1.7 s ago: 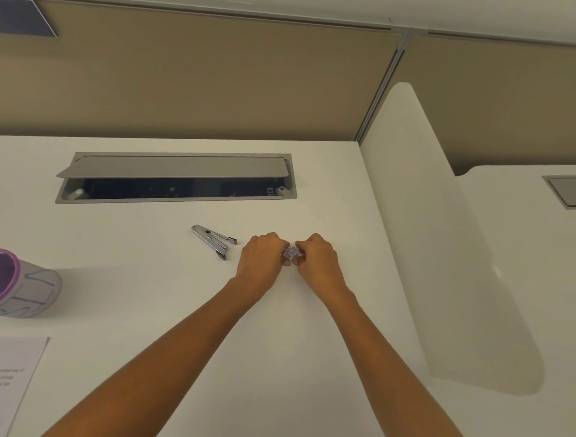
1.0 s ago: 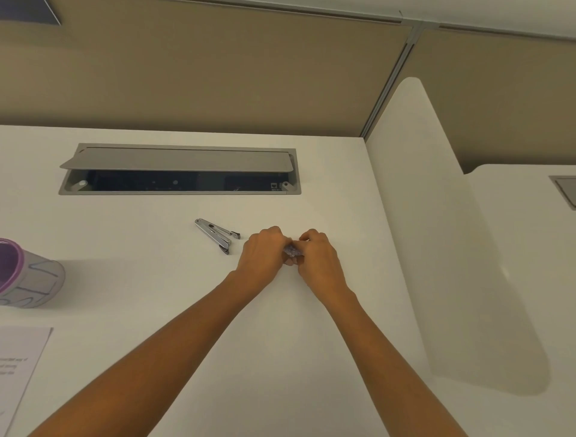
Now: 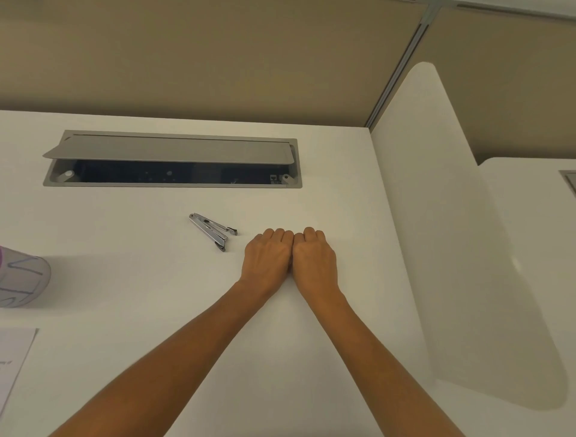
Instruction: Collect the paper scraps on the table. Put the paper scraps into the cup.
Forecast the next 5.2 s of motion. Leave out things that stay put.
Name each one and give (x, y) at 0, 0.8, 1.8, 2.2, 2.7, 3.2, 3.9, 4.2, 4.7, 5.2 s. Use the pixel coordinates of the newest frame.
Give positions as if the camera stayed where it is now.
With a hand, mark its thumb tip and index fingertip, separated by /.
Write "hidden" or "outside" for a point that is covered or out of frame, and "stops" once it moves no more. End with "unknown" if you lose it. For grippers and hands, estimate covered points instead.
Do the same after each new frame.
pile of white paper scraps: (294, 245) (297, 239) (284, 214) (79, 221) outside outside outside stops
left hand: (272, 264)/(282, 259) (290, 232)/(292, 231) (262, 207)/(273, 210) (34, 221)/(38, 226) outside outside outside outside outside outside
right hand: (306, 273)/(299, 262) (301, 239)/(300, 235) (293, 213)/(286, 207) (92, 220)/(85, 214) outside outside outside outside outside outside

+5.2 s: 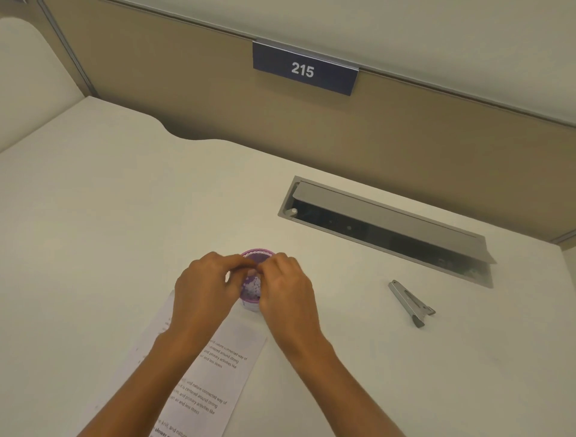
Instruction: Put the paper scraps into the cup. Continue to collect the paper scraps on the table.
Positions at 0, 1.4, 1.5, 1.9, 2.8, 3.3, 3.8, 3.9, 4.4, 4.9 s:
left hand: (243, 265)/(256, 261) (245, 273)/(252, 264) (245, 271)/(251, 262) (243, 271)/(254, 264) (306, 316)/(305, 305) (472, 417)/(476, 411) (481, 358)/(476, 348) (480, 354)/(477, 346) (489, 356)/(478, 337) (492, 347)/(484, 336)
right hand: (251, 291)/(259, 272) (247, 288)/(254, 269) (248, 288)/(255, 270) (245, 289)/(256, 269) (357, 327)/(354, 314) (495, 413)/(496, 402) (516, 376)/(508, 369) (513, 369)/(504, 364) (504, 363)/(503, 346) (496, 359)/(496, 339)

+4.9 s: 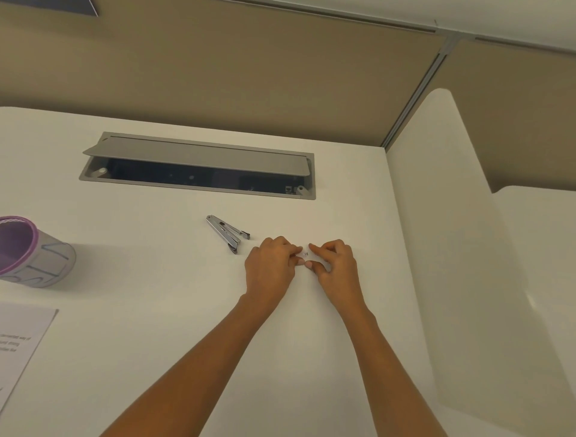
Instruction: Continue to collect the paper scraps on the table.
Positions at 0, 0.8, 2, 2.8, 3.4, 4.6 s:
left hand: (299, 250)/(298, 243) (287, 276)/(289, 258) (295, 258)/(296, 254) (299, 256)/(299, 251) (312, 259)/(303, 257) (282, 229)/(285, 231)
right hand: (308, 261)/(311, 243) (304, 282)/(318, 267) (300, 259)/(303, 250) (309, 249)/(309, 253) (320, 237)/(321, 236) (353, 248)/(347, 249)

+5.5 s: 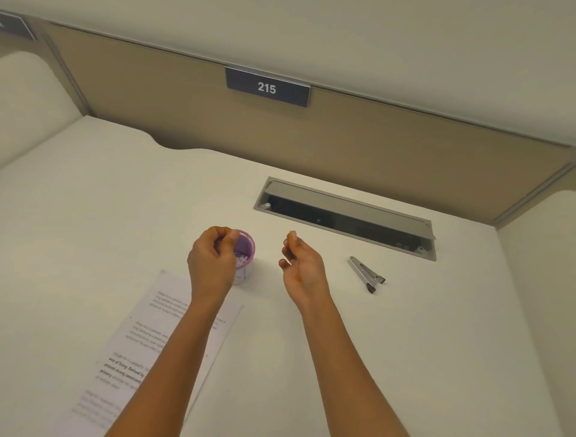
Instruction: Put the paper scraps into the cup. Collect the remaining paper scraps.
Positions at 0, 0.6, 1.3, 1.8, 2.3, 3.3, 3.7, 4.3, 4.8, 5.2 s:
left hand: (230, 230)/(232, 232) (215, 229)/(221, 234) (220, 236)/(223, 234) (290, 263)/(292, 259) (415, 317)/(416, 315) (430, 307)/(426, 308) (420, 304)/(421, 306) (418, 295)/(417, 297) (424, 298)/(420, 300) (411, 282)/(407, 283)
right hand: (284, 234)/(280, 235) (241, 230)/(244, 233) (242, 236)/(243, 236) (317, 252)/(311, 250) (446, 330)/(439, 323) (464, 337)/(455, 307) (451, 336)/(444, 306) (464, 317)/(460, 304) (461, 306)/(459, 307) (427, 302)/(453, 315)

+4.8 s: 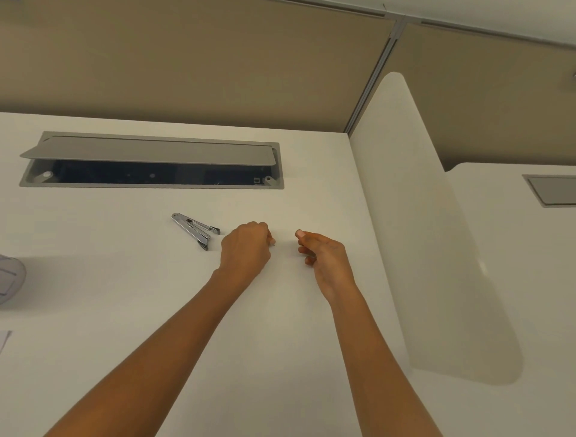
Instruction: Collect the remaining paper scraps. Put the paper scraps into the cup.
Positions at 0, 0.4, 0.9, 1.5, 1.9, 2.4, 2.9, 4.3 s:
left hand: (266, 236)/(265, 238) (243, 224)/(243, 226) (224, 225)/(229, 229) (189, 229)/(196, 238) (177, 233)/(184, 243) (182, 232)/(189, 240) (111, 226)/(123, 233) outside
right hand: (296, 235)/(297, 235) (269, 240)/(293, 246) (276, 233)/(298, 243) (279, 235)/(298, 243) (274, 237)/(297, 240) (283, 225)/(296, 236) (236, 218)/(239, 227) outside

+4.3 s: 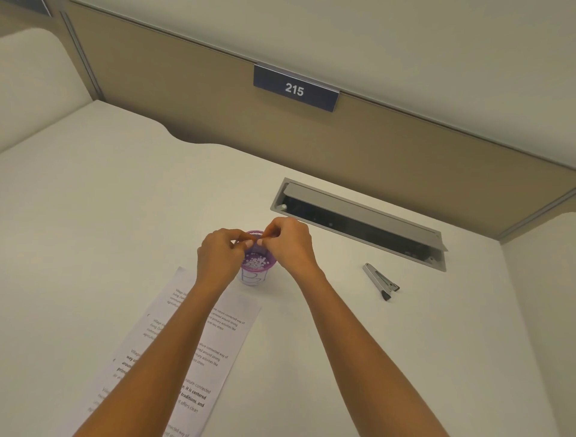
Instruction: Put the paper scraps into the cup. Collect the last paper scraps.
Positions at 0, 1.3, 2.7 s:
left hand: (247, 238)/(247, 235) (425, 323)/(426, 323) (403, 298)/(402, 295)
right hand: (262, 236)/(266, 231) (452, 338)/(445, 323) (428, 307)/(423, 306)

